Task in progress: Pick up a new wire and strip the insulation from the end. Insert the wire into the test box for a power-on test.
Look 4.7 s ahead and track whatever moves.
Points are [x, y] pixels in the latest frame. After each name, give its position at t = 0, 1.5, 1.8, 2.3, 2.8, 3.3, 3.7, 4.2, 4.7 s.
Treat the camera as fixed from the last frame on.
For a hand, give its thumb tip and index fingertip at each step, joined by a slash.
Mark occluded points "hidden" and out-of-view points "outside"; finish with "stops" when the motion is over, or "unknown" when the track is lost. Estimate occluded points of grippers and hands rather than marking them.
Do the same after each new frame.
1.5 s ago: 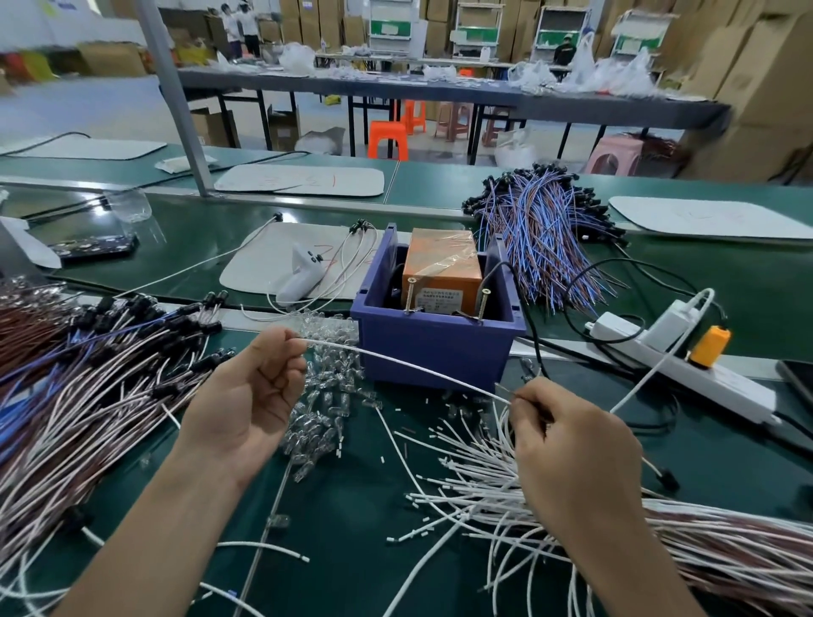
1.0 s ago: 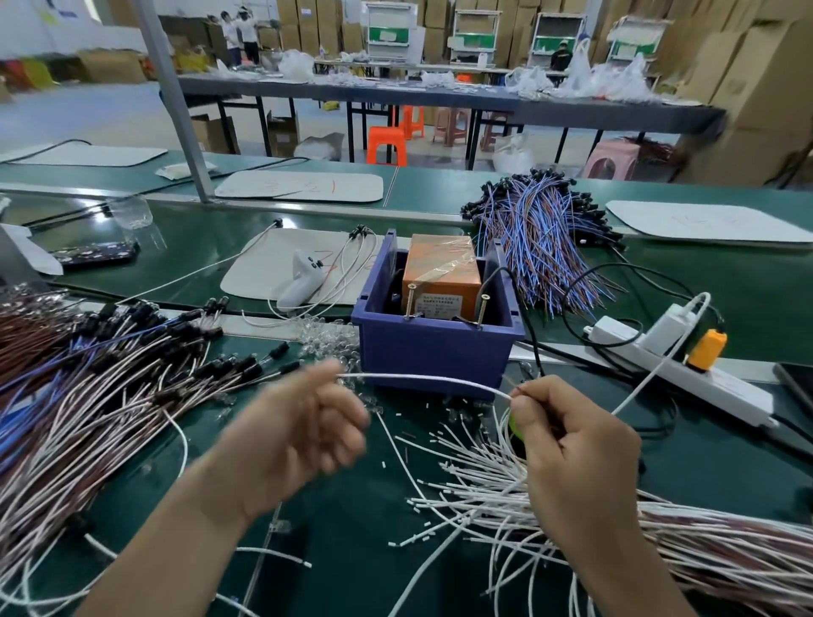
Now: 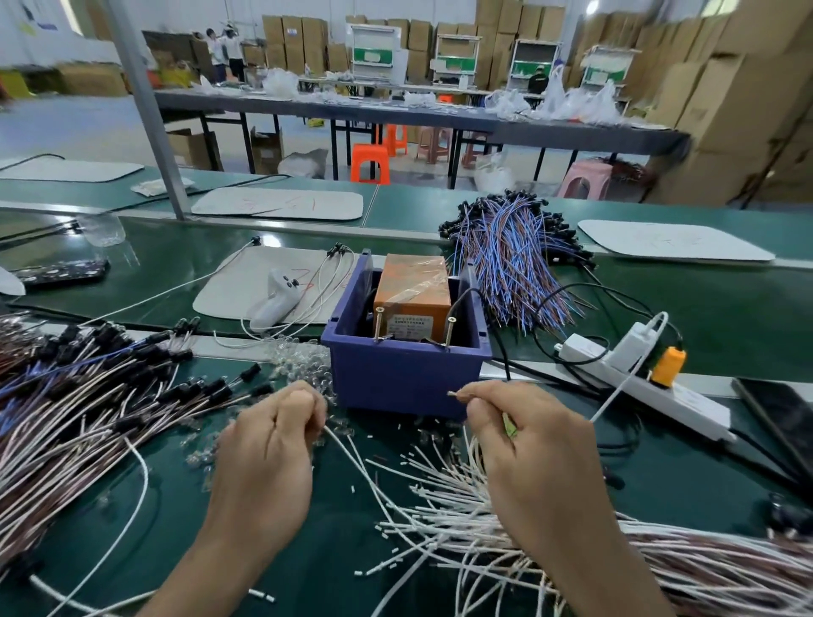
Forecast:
white and brown wire pair with black socket: [438, 483] [456, 440] [448, 442] [444, 467] [443, 470] [437, 474] stops
left hand: [302, 397]/[315, 428] [376, 379]/[373, 364] [374, 363]/[378, 359] [363, 377]/[364, 359] [353, 346]/[350, 343] [349, 346]/[351, 357] [347, 345]/[346, 358] [351, 350]/[352, 355] [370, 358]/[367, 356]
right hand: [473, 393]/[455, 395] [477, 339]/[477, 348] [473, 336]/[473, 346] [475, 334]/[477, 346] [475, 337]/[477, 350] [478, 332]/[479, 346] [477, 331]/[479, 345] [468, 338]/[473, 353] [480, 328]/[484, 342]

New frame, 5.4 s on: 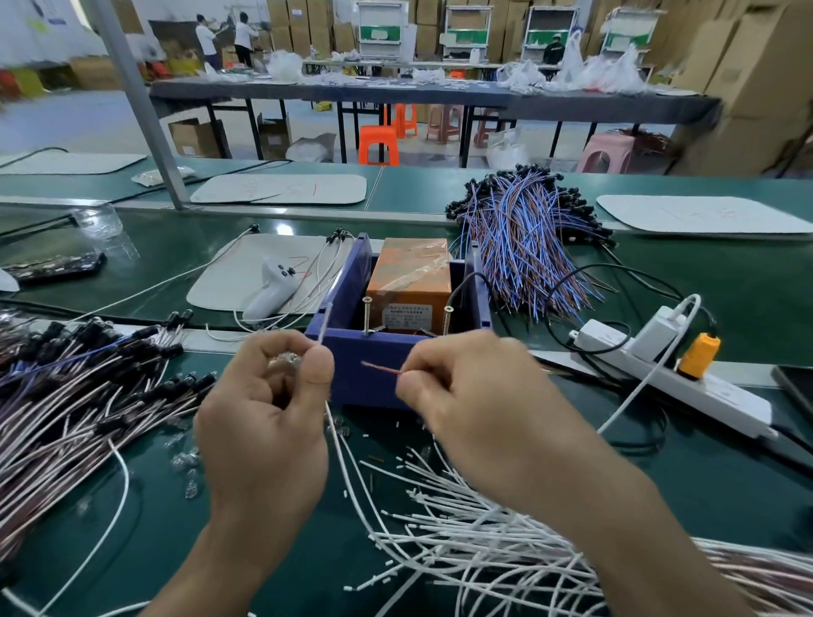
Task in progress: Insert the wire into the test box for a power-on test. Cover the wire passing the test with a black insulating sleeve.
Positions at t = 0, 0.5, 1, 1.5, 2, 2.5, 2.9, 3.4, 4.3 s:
white and brown wire pair with black socket: [406, 547] [387, 462] [537, 424] [559, 476] [572, 473] [573, 511] [561, 492] [559, 483] [572, 505]
left hand: [318, 347]/[318, 358] [370, 386]/[376, 376] [429, 435]/[440, 423] [435, 478]/[457, 475] [384, 431]/[402, 403] [404, 427]/[405, 453] [397, 408]/[377, 476] [410, 416]/[406, 491] [397, 409]/[359, 473]
right hand: [396, 372]/[406, 395] [385, 341]/[368, 372] [558, 262]/[554, 277] [558, 271]/[539, 276] [387, 462]/[365, 394] [402, 456]/[392, 456] [392, 464]/[383, 478] [400, 456]/[411, 505] [391, 452]/[411, 491]

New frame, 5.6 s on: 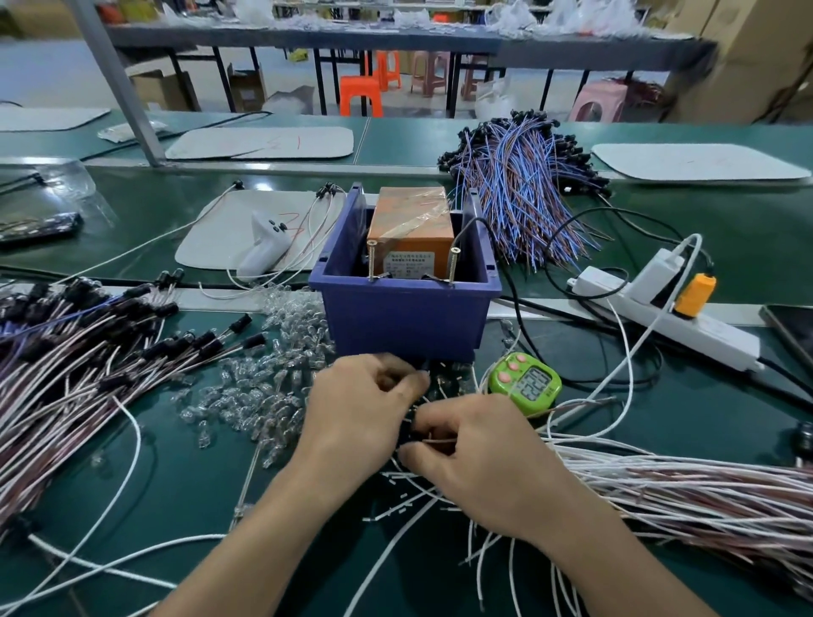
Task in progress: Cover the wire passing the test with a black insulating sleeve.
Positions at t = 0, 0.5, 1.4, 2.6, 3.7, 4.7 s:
small clear bulb: hidden hidden hidden [414, 368] [432, 386] [430, 384]
left hand: [426, 370]/[424, 383] [314, 361]/[316, 356] [278, 346]/[285, 346] [415, 375]/[419, 349] [436, 394]/[436, 369] [431, 386]/[434, 357]
right hand: [398, 448]/[425, 464] [396, 447]/[422, 465] [402, 430]/[418, 439] [428, 400]/[425, 376] [426, 398]/[423, 380] [435, 396]/[427, 375]

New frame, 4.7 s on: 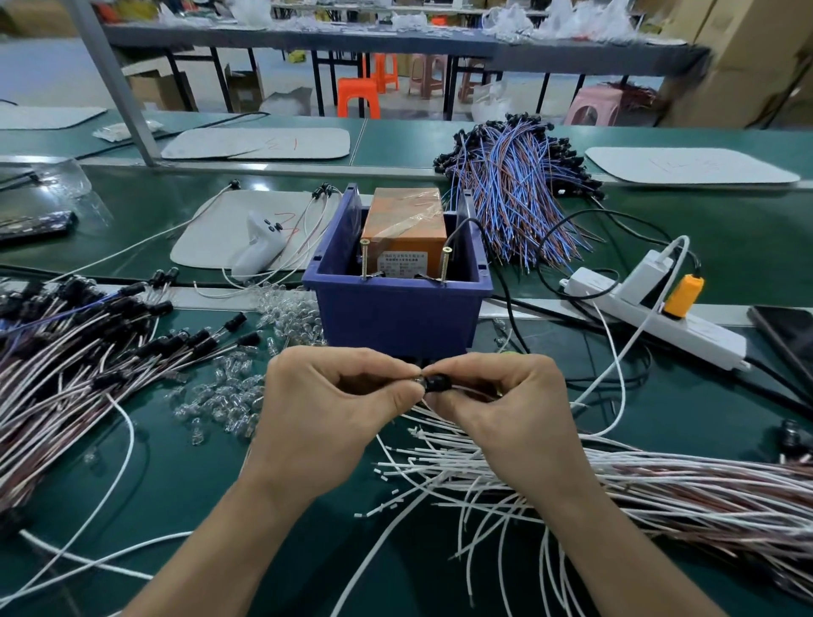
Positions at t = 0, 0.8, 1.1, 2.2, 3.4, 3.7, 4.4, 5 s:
white and brown wire pair with black socket: [607, 430] [602, 425] [594, 418] [578, 388] [583, 389] [585, 390] [582, 387] [580, 385]
small clear bulb: [420, 380] [421, 376] [414, 362] [435, 397] [427, 389] [427, 398] stops
left hand: [422, 383]/[425, 354] [424, 381]/[421, 358] [412, 371]/[409, 345] [430, 399]/[438, 383] [428, 392]/[435, 360] [429, 405]/[434, 382] [436, 405]/[428, 374] [434, 408]/[437, 375]
right hand: [426, 393]/[419, 372] [427, 395]/[422, 377] [427, 394]/[418, 372] [428, 406]/[405, 397] [432, 403]/[410, 403] [432, 406]/[423, 418] [430, 402]/[422, 421] [432, 407]/[428, 426]

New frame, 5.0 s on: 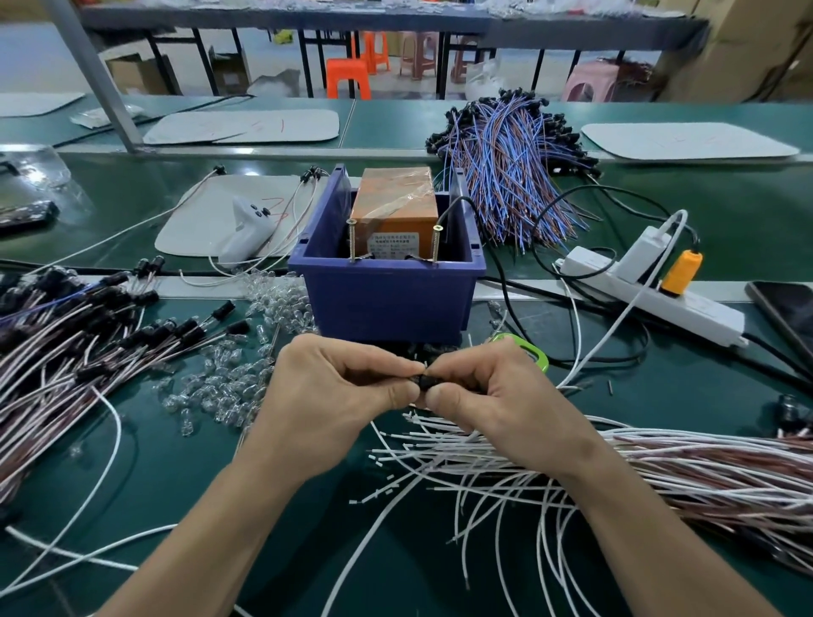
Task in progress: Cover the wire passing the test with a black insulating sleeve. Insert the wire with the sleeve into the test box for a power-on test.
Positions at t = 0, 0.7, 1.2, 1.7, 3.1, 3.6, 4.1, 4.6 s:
white and brown wire pair with black socket: [575, 364] [563, 363] [562, 361] [505, 335] [464, 332] [490, 330] [426, 388] [441, 314]
small clear bulb: [417, 379] hidden hidden [618, 122] hidden hidden hidden hidden
left hand: [426, 391]/[428, 357] [423, 373]/[423, 339] [431, 366]/[431, 355] [425, 337]/[454, 342] [406, 343]/[408, 338] [251, 287]/[261, 280] [261, 293]/[276, 294] [306, 310]/[307, 267]
right hand: [424, 391]/[422, 410] [419, 374]/[422, 403] [420, 377]/[422, 407] [606, 152]/[557, 176] [510, 328]/[476, 328] [535, 339]/[522, 354] [480, 333]/[456, 342] [461, 272]/[482, 284]

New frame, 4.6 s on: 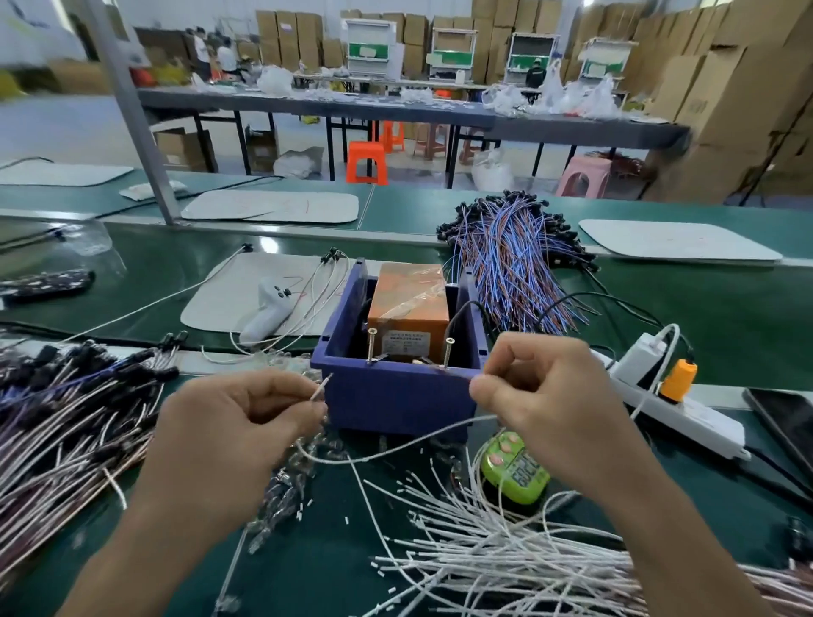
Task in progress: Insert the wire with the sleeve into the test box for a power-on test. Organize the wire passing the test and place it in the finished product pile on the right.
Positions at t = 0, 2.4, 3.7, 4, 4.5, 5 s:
white and brown wire pair with black socket: [451, 427] [654, 491] hidden hidden hidden hidden
bundle of white and brown socket wires: [610, 579] [610, 579] [683, 602] [668, 595] outside outside
left hand: [324, 413]/[332, 379] [367, 339]/[396, 354] [661, 615]/[656, 519] [642, 605]/[653, 546] [557, 557]/[557, 499] [159, 448]/[178, 445]
right hand: [470, 385]/[489, 401] [691, 476]/[708, 525] outside/[682, 556] outside/[666, 563] outside/[607, 517] [218, 501]/[172, 479]

